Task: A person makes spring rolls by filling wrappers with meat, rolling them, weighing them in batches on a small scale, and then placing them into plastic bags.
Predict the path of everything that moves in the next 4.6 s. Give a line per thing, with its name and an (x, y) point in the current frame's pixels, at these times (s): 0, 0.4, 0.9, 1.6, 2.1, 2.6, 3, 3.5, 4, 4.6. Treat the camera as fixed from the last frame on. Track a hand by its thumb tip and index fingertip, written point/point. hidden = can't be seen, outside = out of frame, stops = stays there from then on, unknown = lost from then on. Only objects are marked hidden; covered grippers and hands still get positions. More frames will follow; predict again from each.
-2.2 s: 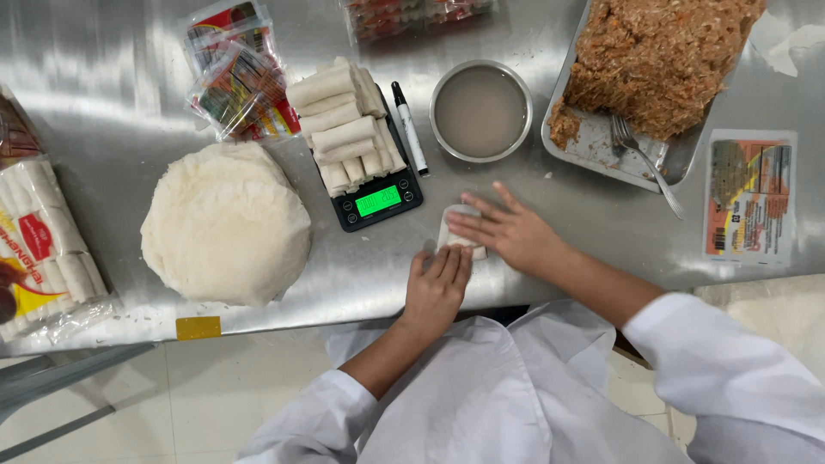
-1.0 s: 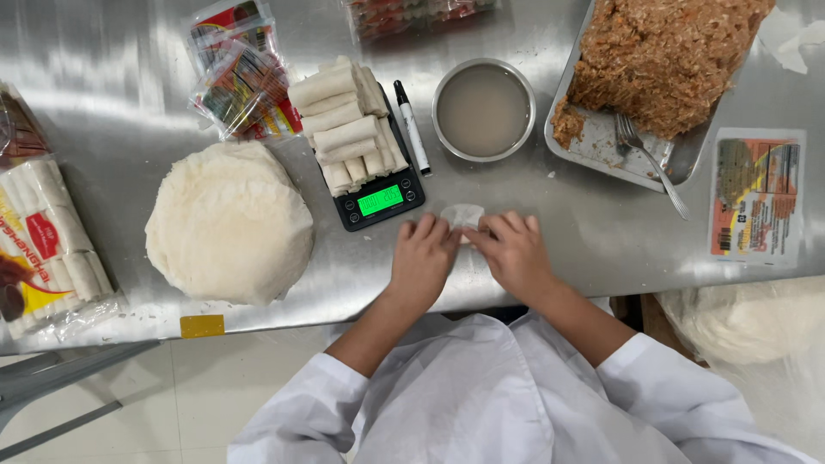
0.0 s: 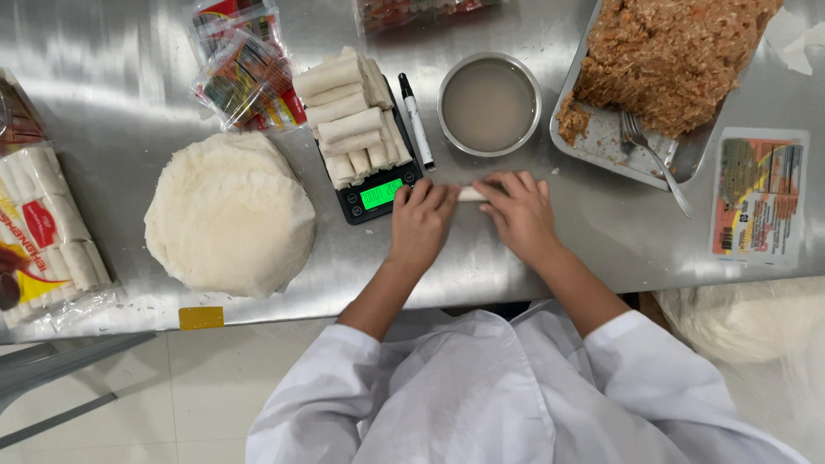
white spring roll: (469, 195) (447, 218) (327, 98) stops
round wrapper made into a spring roll: (229, 214) (229, 214) (218, 218) (491, 230) (503, 221) (522, 234) stops
left hand: (453, 204)/(458, 193) (440, 233)/(424, 205) (290, 227)/(279, 225) (423, 253)/(442, 254) (459, 268)/(459, 263) (492, 284)/(486, 262) (475, 273)/(472, 259) (460, 269)/(462, 260) (460, 264)/(463, 258) (474, 266)/(473, 265)
right hand: (481, 205)/(474, 190) (448, 227)/(443, 188) (330, 111)/(323, 99) (599, 225)/(575, 209) (482, 279)/(466, 262) (489, 253)/(481, 255) (482, 268)/(477, 267) (478, 276)/(473, 267) (486, 267)/(481, 264) (479, 276)/(476, 267)

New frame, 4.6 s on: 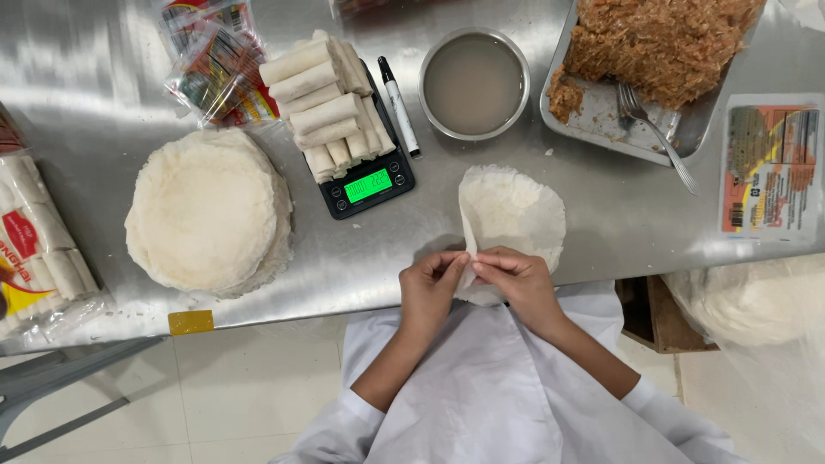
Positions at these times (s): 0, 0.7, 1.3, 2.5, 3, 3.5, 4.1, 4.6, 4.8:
round wrapper made into a spring roll: (511, 226) (511, 225) (509, 238) (481, 237) (488, 235) (486, 240) (528, 237) (639, 229) (529, 218)
thin round wrapper: hidden hidden hidden hidden hidden (460, 274) (451, 255) (224, 233) (208, 218)
left hand: (466, 256)/(465, 254) (446, 250)/(452, 250) (454, 254)/(460, 246) (431, 245)/(442, 218) (444, 253)/(448, 215) (435, 227)/(450, 221) (430, 241)/(436, 238) (203, 240)/(181, 241) (353, 218)/(323, 204)
right hand: (472, 266)/(468, 257) (488, 246)/(482, 246) (507, 236)/(510, 245) (510, 237)/(484, 224) (484, 249)/(457, 238) (502, 216)/(494, 227) (577, 205)/(558, 202) (655, 200)/(635, 204) (480, 244)/(474, 216)

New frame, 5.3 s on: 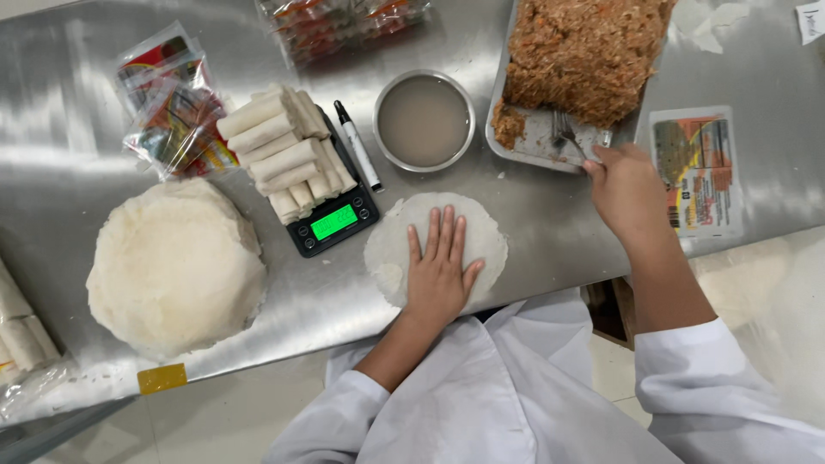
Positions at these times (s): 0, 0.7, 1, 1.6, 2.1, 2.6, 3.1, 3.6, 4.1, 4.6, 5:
round wrapper made into a spring roll: (436, 251) (435, 251) (435, 251) (435, 251) (434, 251) (436, 251) (432, 235) (435, 244) (437, 246) (449, 244) (435, 245)
metal fork: (576, 146) (551, 94) (561, 126) (540, 224) (482, 280) (508, 289) (540, 217) (575, 140) stops
left hand: (484, 260)/(462, 218) (488, 280)/(466, 232) (486, 278)/(465, 231) (456, 325)/(451, 310) (435, 303)/(433, 298) (449, 293)/(433, 280) (437, 263)/(431, 256) (439, 282)/(433, 278) (397, 283)/(399, 273) (426, 281)/(439, 272) (432, 287)/(442, 291)
right hand: (584, 165)/(596, 152) (587, 113)/(563, 97) (604, 134)/(577, 133) (552, 234)/(548, 222) (493, 279)/(490, 277) (520, 290)/(518, 287) (493, 226)/(479, 228) (447, 284)/(442, 276) (435, 276)/(424, 270) (487, 272)/(473, 268) (446, 287)/(437, 267)

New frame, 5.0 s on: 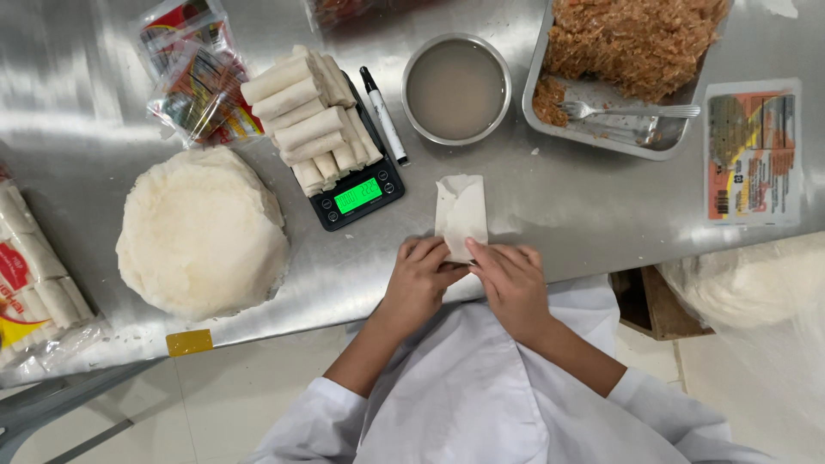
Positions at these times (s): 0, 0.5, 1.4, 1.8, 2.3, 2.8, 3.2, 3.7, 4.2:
round wrapper made into a spring roll: (462, 222) (457, 219) (461, 231) (461, 232) (463, 230) (465, 229) (459, 223) (462, 210) (462, 202)
left hand: (458, 265)/(468, 270) (442, 235)/(443, 230) (459, 259)/(463, 240) (455, 258)/(458, 240) (458, 247)/(462, 234) (458, 235)/(462, 232) (443, 227)/(445, 220) (445, 217)/(448, 213) (457, 217)/(451, 185)
right hand: (473, 266)/(464, 245) (473, 226)/(469, 227) (472, 211)/(471, 212) (528, 159)/(492, 124) (480, 212)/(438, 212) (509, 219)/(480, 197) (476, 224)/(470, 223) (479, 209)/(468, 200) (479, 196)/(473, 173)

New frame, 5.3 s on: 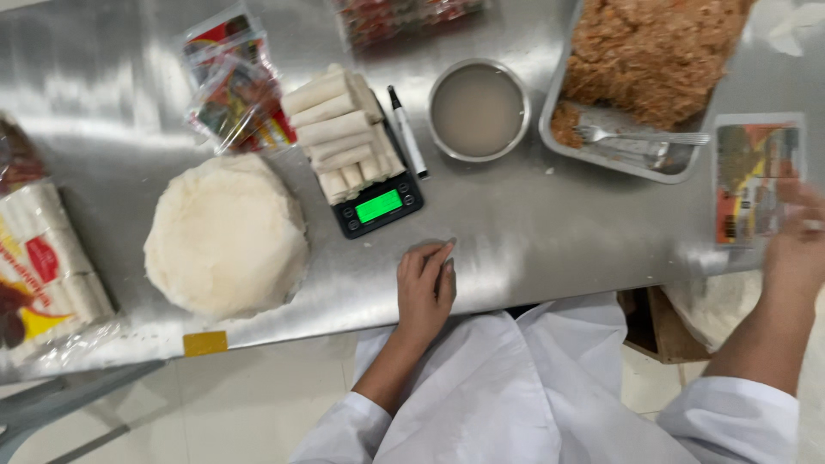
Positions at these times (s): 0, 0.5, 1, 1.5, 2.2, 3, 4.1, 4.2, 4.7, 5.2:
printed clear plastic bag: (758, 180) (686, 189) (447, 288) (467, 292) (403, 245) (400, 253) stops
bunch of white spring rolls: hidden hidden hidden hidden hidden (319, 108) (546, 205) (546, 209) (514, 249) (477, 255)
left hand: (448, 265)/(452, 245) (528, 267)/(524, 222) (450, 269)/(436, 276) (474, 313)/(469, 278) (428, 307)/(430, 233) (279, 90)/(282, 80) (547, 213)/(517, 180) (530, 214)/(502, 181) (524, 274)/(509, 241) (495, 228)/(504, 220)
right hand: (803, 203)/(796, 188) (612, 246)/(612, 237) (478, 257)/(470, 247) (472, 295)/(461, 290) (481, 229)/(463, 227) (322, 73)/(320, 56) (550, 227)/(578, 195) (564, 222)/(584, 195) (532, 267)/(536, 236) (530, 235)/(549, 208)

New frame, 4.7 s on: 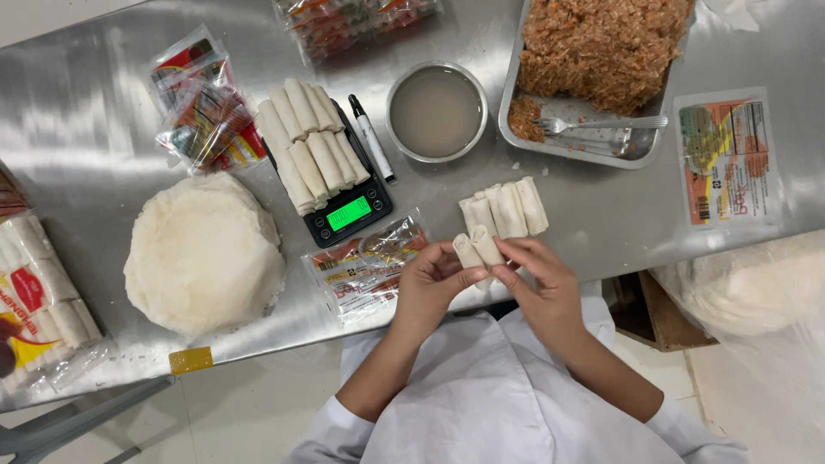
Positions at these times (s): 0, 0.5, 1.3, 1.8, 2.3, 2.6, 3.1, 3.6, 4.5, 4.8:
printed clear plastic bag: (370, 264) (370, 264) (370, 264) (370, 264) (370, 264) (370, 264) (370, 264) (371, 268) (435, 236) (441, 249)
bunch of white spring rolls: (478, 253) (447, 261) (447, 258) (471, 264) (445, 254) (459, 271) (470, 268) (477, 254) (449, 257) (425, 234)
left hand: (492, 276)/(476, 244) (460, 233)/(471, 224) (461, 238)/(468, 228) (504, 262)/(493, 259) (455, 236)/(461, 228) (479, 270)/(466, 276) (471, 247)/(474, 249) (429, 261)/(425, 260) (466, 306)/(463, 301) (488, 338)/(492, 328)
right hand: (494, 269)/(495, 238) (495, 237)/(511, 208) (525, 226)/(538, 199) (499, 275)/(502, 244) (531, 221)/(541, 195) (497, 275)/(496, 247) (483, 301)/(490, 239) (483, 290)/(502, 232) (470, 296)/(481, 238) (460, 277)/(450, 254)

